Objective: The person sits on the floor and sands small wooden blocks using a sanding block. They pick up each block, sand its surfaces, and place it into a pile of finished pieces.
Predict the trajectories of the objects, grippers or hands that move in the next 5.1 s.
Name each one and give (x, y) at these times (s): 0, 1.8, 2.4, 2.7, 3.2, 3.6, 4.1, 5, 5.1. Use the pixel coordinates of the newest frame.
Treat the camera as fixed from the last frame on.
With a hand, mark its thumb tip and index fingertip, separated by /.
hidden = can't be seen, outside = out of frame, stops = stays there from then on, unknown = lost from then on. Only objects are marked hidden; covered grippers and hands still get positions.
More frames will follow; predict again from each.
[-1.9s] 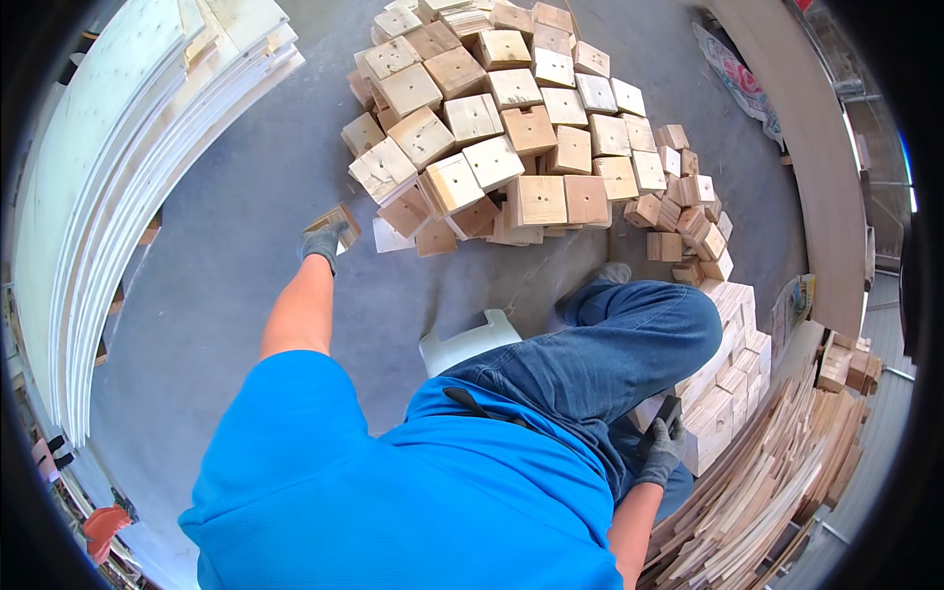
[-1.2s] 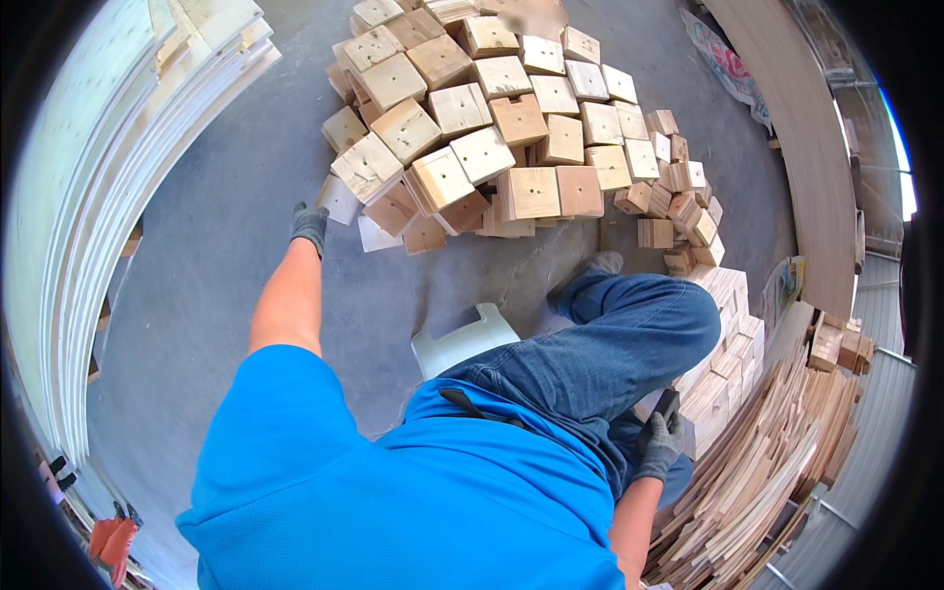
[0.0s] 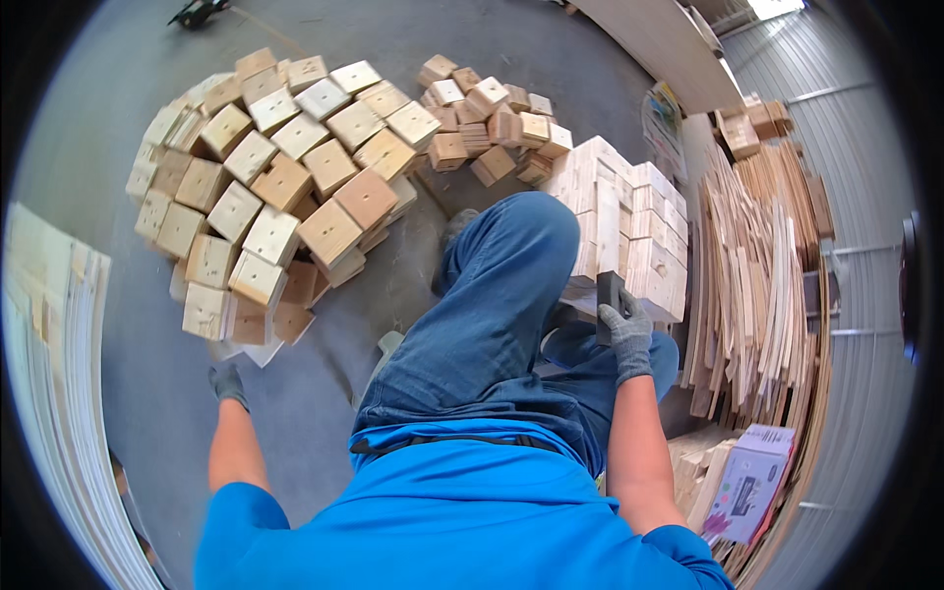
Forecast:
dark sanding block: (609, 302) (677, 309) (679, 311) (677, 307) (684, 311) stops
left hand: (224, 358)/(207, 356) (594, 186)/(596, 165) (591, 298)/(613, 281) (584, 289)/(605, 275) (586, 280)/(608, 266) (576, 286)/(595, 267) (570, 297)/(583, 283) (557, 271)/(565, 265) (554, 268)/(560, 264)
right hand: (600, 309)/(622, 292) (689, 310)/(676, 302) (688, 310)/(677, 302) (690, 307)/(677, 300) (695, 308)/(681, 302) stops

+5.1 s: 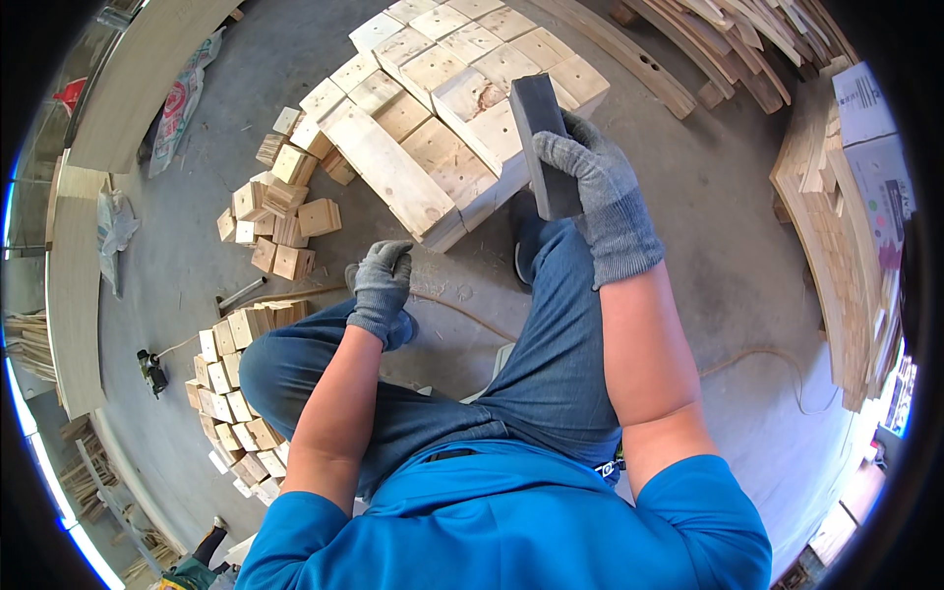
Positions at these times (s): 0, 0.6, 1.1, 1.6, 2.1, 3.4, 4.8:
dark sanding block: (546, 146) (551, 146) (587, 160) (588, 163) (589, 165) (556, 159) (518, 154)
left hand: (406, 259)/(407, 246) (439, 199)/(437, 156) (450, 195)/(459, 161) (441, 191)/(451, 149) (455, 210)/(470, 175) (405, 281)/(383, 258) (303, 178)/(280, 155)
right hand: (537, 140)/(540, 120) (543, 141)/(544, 121) (582, 158)/(581, 127) (584, 161)/(583, 127) (585, 162)/(584, 128) (551, 155)/(555, 131) (488, 143)/(550, 146)

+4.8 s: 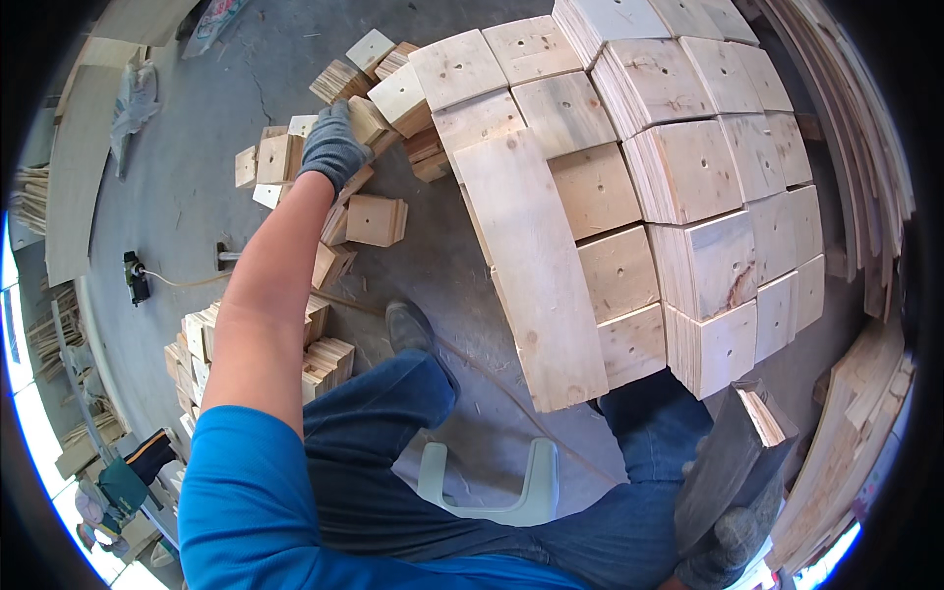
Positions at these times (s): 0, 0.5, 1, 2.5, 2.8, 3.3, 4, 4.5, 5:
dark sanding block: (735, 465) (730, 491) (736, 490) (737, 475) (711, 459) (654, 440) (609, 406) (606, 411) (637, 310)
small plywood block: (367, 125) (324, 143) (330, 281) (556, 354) (557, 351) (558, 341) (566, 334) (563, 338) (575, 348)
left hand: (370, 152)/(344, 105) (328, 170)/(293, 126) (337, 291)/(293, 222) (548, 371)/(544, 296) (532, 347)/(550, 276) (569, 377)/(527, 287) (570, 375)/(533, 288) (572, 381)/(536, 293) (577, 379)/(550, 309)
right hand: (736, 518)/(753, 418) (721, 540)/(750, 432) (736, 512)/(770, 436) (726, 503)/(770, 424) (689, 480)/(758, 417) (619, 469)/(694, 410) (580, 435)/(633, 381) (573, 442)/(626, 392) (605, 342)/(656, 275)

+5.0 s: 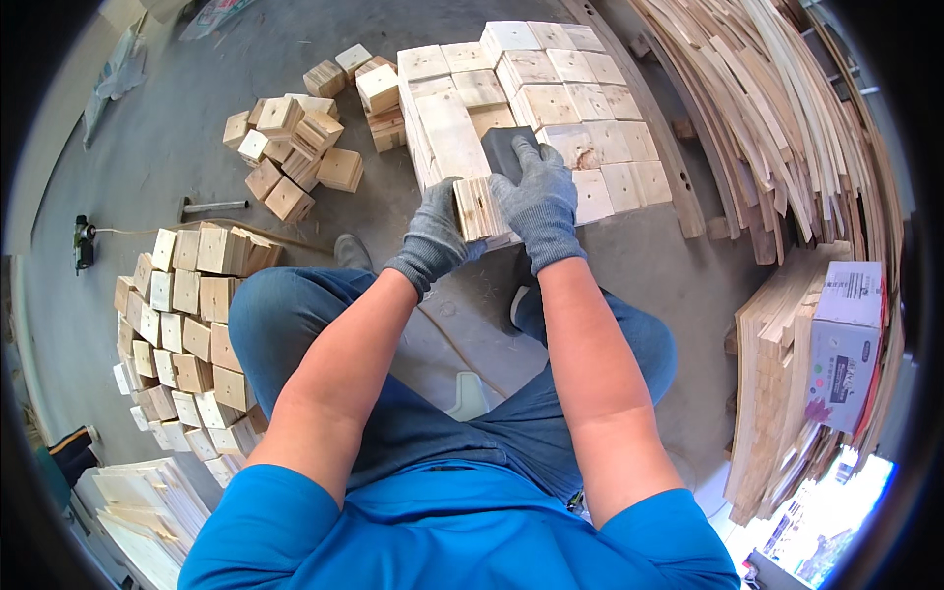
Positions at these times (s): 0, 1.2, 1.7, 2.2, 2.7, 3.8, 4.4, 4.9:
dark sanding block: (513, 162) (509, 248) (502, 187) (481, 165) (489, 252) (490, 199) (514, 243) (511, 151)
right hand: (497, 184)/(520, 143) (489, 272)/(512, 225) (486, 214)/(507, 167) (470, 194)/(489, 149) (475, 285)/(492, 234) (478, 226)/(496, 179) (497, 269)/(522, 220) (506, 173)/(524, 133)

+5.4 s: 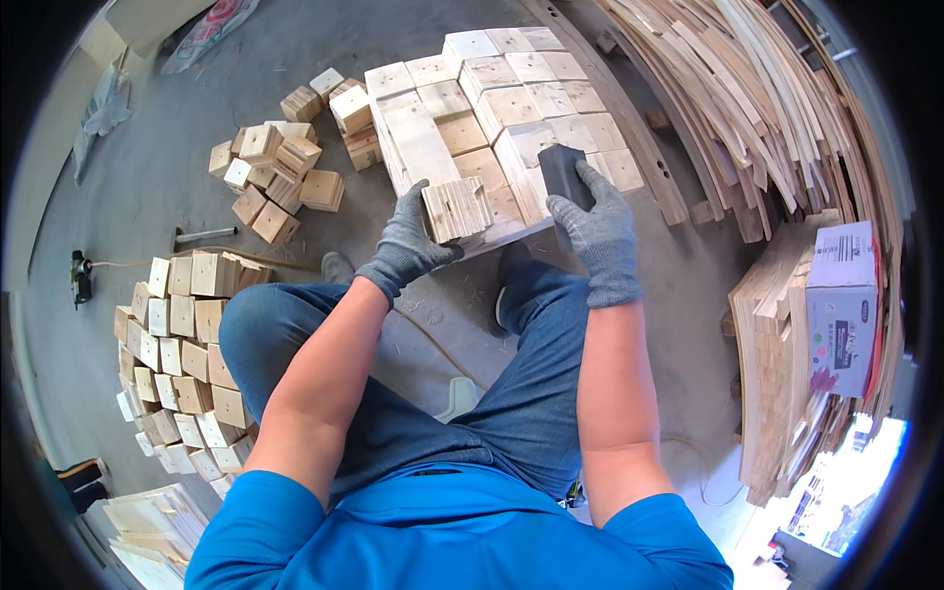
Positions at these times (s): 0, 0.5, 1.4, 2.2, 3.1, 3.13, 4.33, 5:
dark sanding block: (566, 181) (559, 178) (547, 184) (502, 235) (524, 189) (525, 199) (482, 230) (484, 229)
small plywood block: (457, 209) (451, 207) (467, 219) (456, 192) (459, 190) (459, 189) (463, 203) (463, 204)
left hand: (462, 251)/(425, 184) (454, 242)/(423, 176) (448, 258)/(449, 205) (466, 225)/(432, 178) (464, 225)/(433, 179) (465, 225)/(433, 180) (464, 240)/(428, 184) (464, 235)/(431, 187)
right hand: (550, 201)/(580, 169) (546, 197)/(576, 163) (536, 207)/(565, 169) (489, 268)/(513, 214) (507, 216)/(535, 170) (508, 225)/(536, 179) (470, 260)/(485, 211) (468, 252)/(486, 205)

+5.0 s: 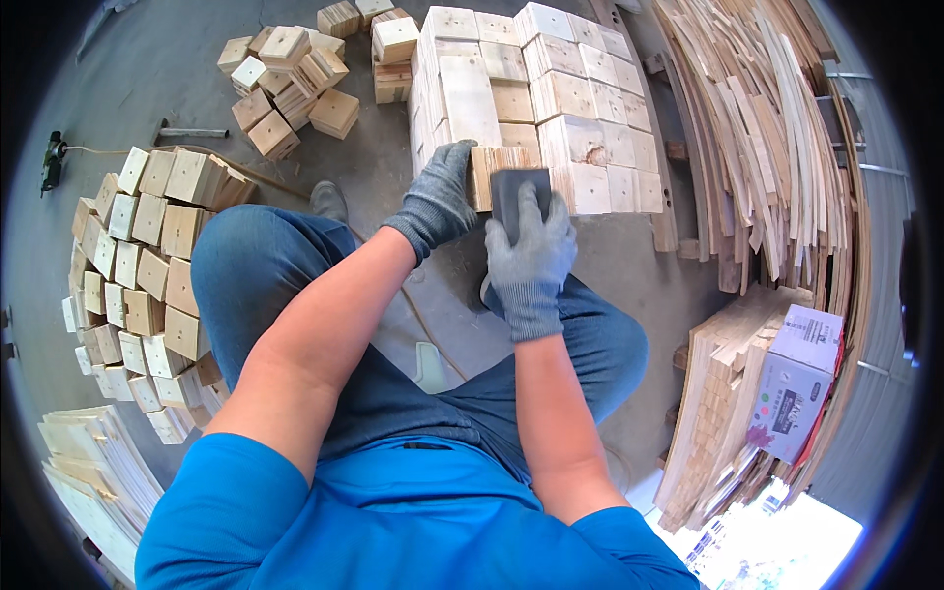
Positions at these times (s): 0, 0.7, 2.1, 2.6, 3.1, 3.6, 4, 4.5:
dark sanding block: (521, 206) (514, 165) (567, 154) (535, 213) (535, 165) (529, 148) (522, 212) (513, 128)
right hand: (496, 224)/(531, 185) (496, 189)/(522, 147) (545, 168)/(575, 138) (511, 233)/(543, 194) (513, 181)/(545, 145) (509, 164)/(535, 126) (497, 236)/(525, 194) (493, 143)/(517, 108)

